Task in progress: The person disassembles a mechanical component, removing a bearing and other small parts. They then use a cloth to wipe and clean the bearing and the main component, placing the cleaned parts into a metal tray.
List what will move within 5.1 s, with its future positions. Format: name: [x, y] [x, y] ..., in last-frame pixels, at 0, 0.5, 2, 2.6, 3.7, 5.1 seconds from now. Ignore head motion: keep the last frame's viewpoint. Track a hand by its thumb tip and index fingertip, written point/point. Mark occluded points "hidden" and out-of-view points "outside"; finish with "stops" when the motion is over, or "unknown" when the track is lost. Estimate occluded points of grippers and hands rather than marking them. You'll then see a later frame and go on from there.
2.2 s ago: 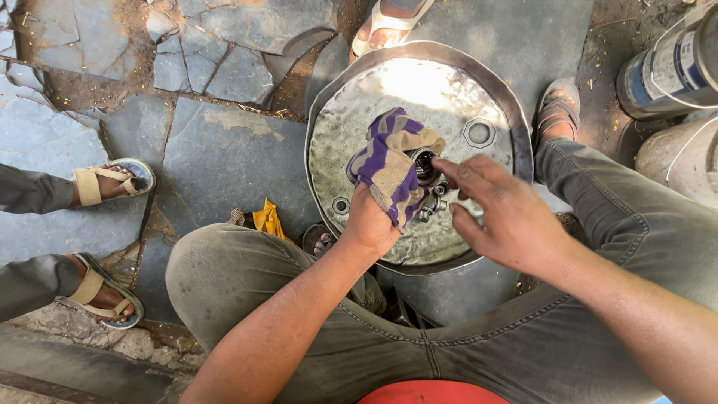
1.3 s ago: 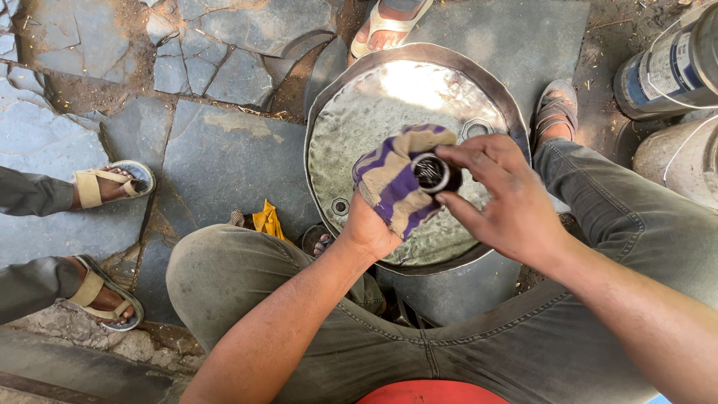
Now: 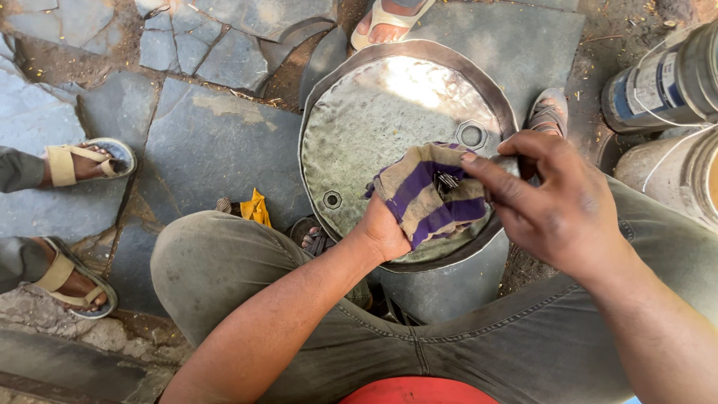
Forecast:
purple and beige striped cloth: [430, 193] [430, 182] [409, 189] [409, 188] [413, 191] [408, 178]
steel bearing cup: [504, 172] [541, 179] [450, 179] [451, 183] [449, 173] [442, 170]
left hand: [416, 154]/[455, 153] [424, 151]/[463, 150] [416, 166]/[434, 152] [414, 175]/[435, 170] [416, 162]/[437, 156] [405, 165]/[421, 159]
right hand: [502, 194]/[469, 162] [513, 201]/[547, 150] [449, 231]/[460, 174] [451, 221]/[463, 178] [464, 220]/[469, 172] [498, 191]/[460, 168]

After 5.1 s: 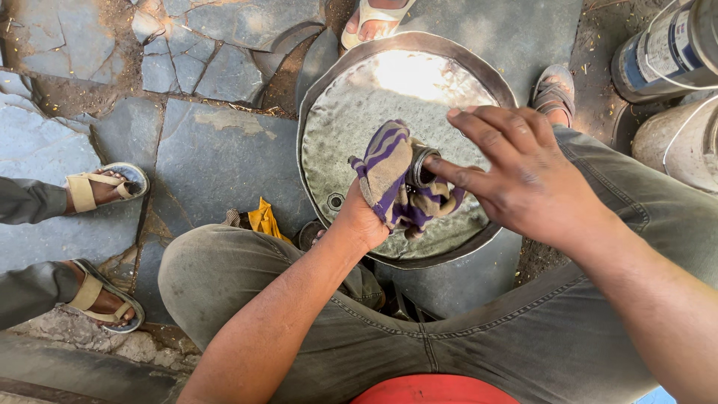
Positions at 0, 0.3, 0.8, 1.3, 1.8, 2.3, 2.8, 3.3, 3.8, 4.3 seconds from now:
purple and beige striped cloth: [390, 177] [388, 178] [379, 168] [378, 167] [382, 165] [366, 159] [369, 164] [371, 167] [368, 170] [379, 177]
steel bearing cup: [423, 165] [420, 165] [414, 162] [426, 165] [426, 149] [408, 128] [409, 136] [413, 140] [420, 141] [505, 137]
left hand: [385, 164]/[401, 157] [386, 162]/[403, 158] [379, 160]/[391, 151] [367, 162]/[386, 148] [379, 166]/[391, 148] [368, 151]/[383, 132] [362, 155]/[381, 137] [363, 157]/[382, 142] [359, 157]/[374, 146] [376, 163]/[394, 137]
right hand: [474, 182]/[431, 163] [461, 169]/[427, 161] [447, 200]/[421, 167] [431, 236]/[412, 168] [448, 235]/[412, 161] [472, 165]/[445, 156] [484, 151]/[469, 154] [492, 154]/[489, 146] [547, 114]/[535, 123] outside

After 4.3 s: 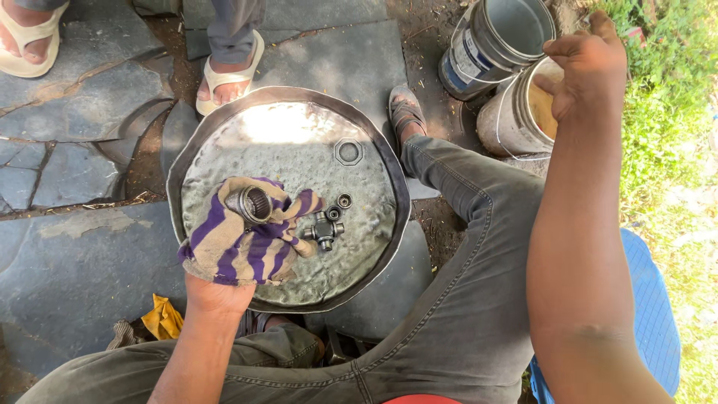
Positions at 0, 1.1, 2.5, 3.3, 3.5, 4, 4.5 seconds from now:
purple and beige striped cloth: [241, 236] [278, 227] [162, 181] [123, 209] [134, 222] [261, 188] [336, 206]
steel bearing cup: [251, 204] [332, 150] hidden [356, 231] stops
bunch of steel needle rollers: hidden [290, 223] [167, 164] [132, 194] [143, 208] hidden hidden
left hand: [230, 224]/[246, 192] [244, 201]/[288, 184] [87, 188]/[140, 147] [81, 195]/[123, 161] [98, 206]/[118, 169] [148, 212]/[172, 177] [267, 205]/[277, 192]
right hand: [551, 45]/[589, 10] [328, 183]/[311, 118] [358, 220]/[347, 201] [295, 260]/[297, 246] [236, 327]/[220, 315] [304, 151]/[293, 150] [335, 196]/[330, 184]

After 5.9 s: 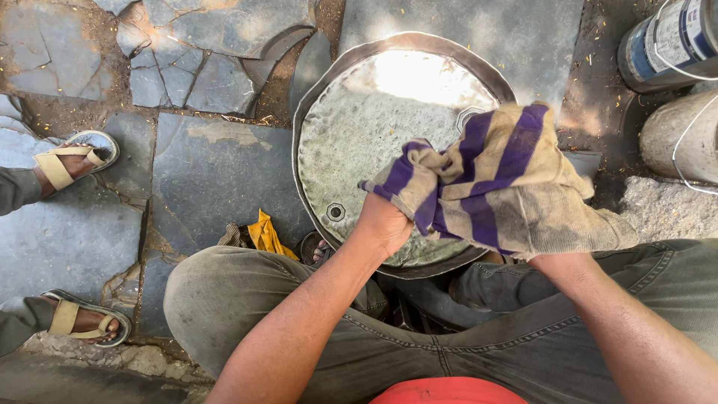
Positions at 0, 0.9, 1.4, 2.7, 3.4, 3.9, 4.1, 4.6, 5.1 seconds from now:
purple and beige striped cloth: [494, 185] [441, 184] [409, 172] [429, 190] [432, 191] [429, 197] [428, 195] [426, 193] [433, 193]
bunch of steel needle rollers: hidden [403, 149] [423, 168] hidden [446, 182] hidden hidden hidden [446, 186]
left hand: [427, 168]/[436, 156] [364, 148]/[391, 135] [365, 148]/[414, 139] [421, 165]/[455, 148] [412, 162]/[456, 149] [420, 171]/[456, 159] [414, 175]/[451, 160] [423, 165]/[454, 153] [395, 161]/[442, 154]
right hand: [486, 211]/[493, 171] [435, 247]/[434, 219] [491, 198]/[508, 149] [448, 196]/[460, 175] [460, 197]/[465, 180] [447, 204]/[461, 173] [450, 202]/[456, 173] [451, 202]/[453, 175] [495, 189]/[478, 168]

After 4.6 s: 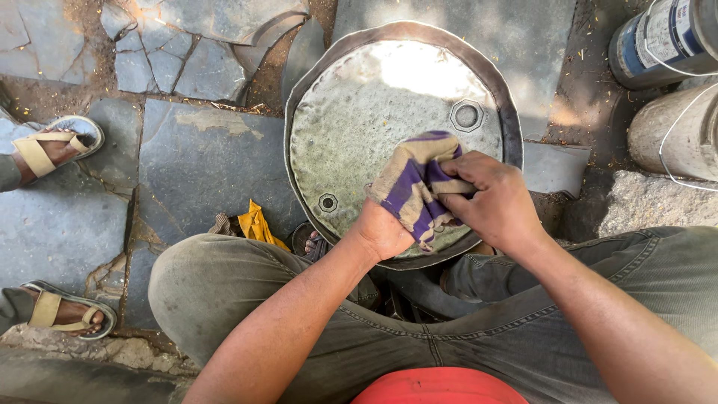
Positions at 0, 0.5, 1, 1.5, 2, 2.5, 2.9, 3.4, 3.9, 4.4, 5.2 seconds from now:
purple and beige striped cloth: [416, 183] [423, 183] [422, 194] [430, 187] [428, 198] [426, 180] [423, 183] [424, 185] [414, 189] [420, 194] [429, 184]
bunch of steel needle rollers: hidden [436, 176] [422, 185] [417, 180] [423, 184] [422, 180] [420, 182] [419, 181] [416, 180] [421, 191] hidden
left hand: [413, 154]/[444, 142] [385, 150]/[432, 144] [379, 159]/[423, 156] [400, 157]/[426, 154] [390, 154]/[424, 148] [386, 155]/[419, 150] [390, 153]/[420, 152] [392, 156]/[419, 148] [391, 154]/[419, 150] [401, 162]/[427, 155] [412, 171]/[424, 161]
right hand: [441, 193]/[443, 166] [485, 179]/[468, 158] [465, 171]/[451, 153] [471, 177]/[456, 158] [465, 175]/[470, 173] [457, 176]/[469, 150] [462, 175]/[466, 152] [448, 184]/[468, 152] [447, 185]/[457, 169] [451, 191]/[448, 173] [464, 177]/[453, 160]

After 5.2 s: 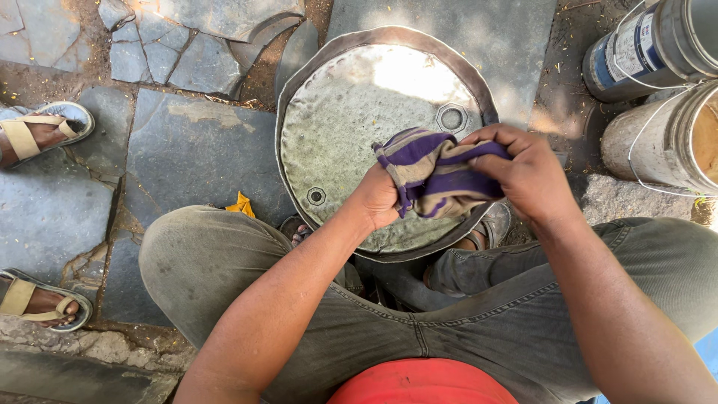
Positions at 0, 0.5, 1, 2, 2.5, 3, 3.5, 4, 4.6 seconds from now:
purple and beige striped cloth: [438, 172] [432, 179] [432, 170] [443, 172] [431, 178] [435, 168] [435, 181] [417, 152] [428, 144]
bunch of steel needle rollers: hidden hidden [418, 170] hidden hidden [427, 179] [421, 167] [415, 155] [421, 144]
left hand: [420, 159]/[432, 150] [418, 152]/[429, 150] [413, 145]/[433, 139] [428, 156]/[437, 152] [425, 154]/[438, 156] [427, 153]/[441, 150] [427, 166]/[435, 167] [407, 129]/[426, 126] [390, 127]/[416, 111]
right hand: [473, 164]/[463, 147] [453, 172]/[449, 158] [461, 167]/[458, 148] [470, 152]/[472, 146] [451, 157]/[457, 148] [466, 144]/[474, 136] [453, 156]/[467, 142] [446, 211]/[448, 206] [439, 171]/[424, 166]

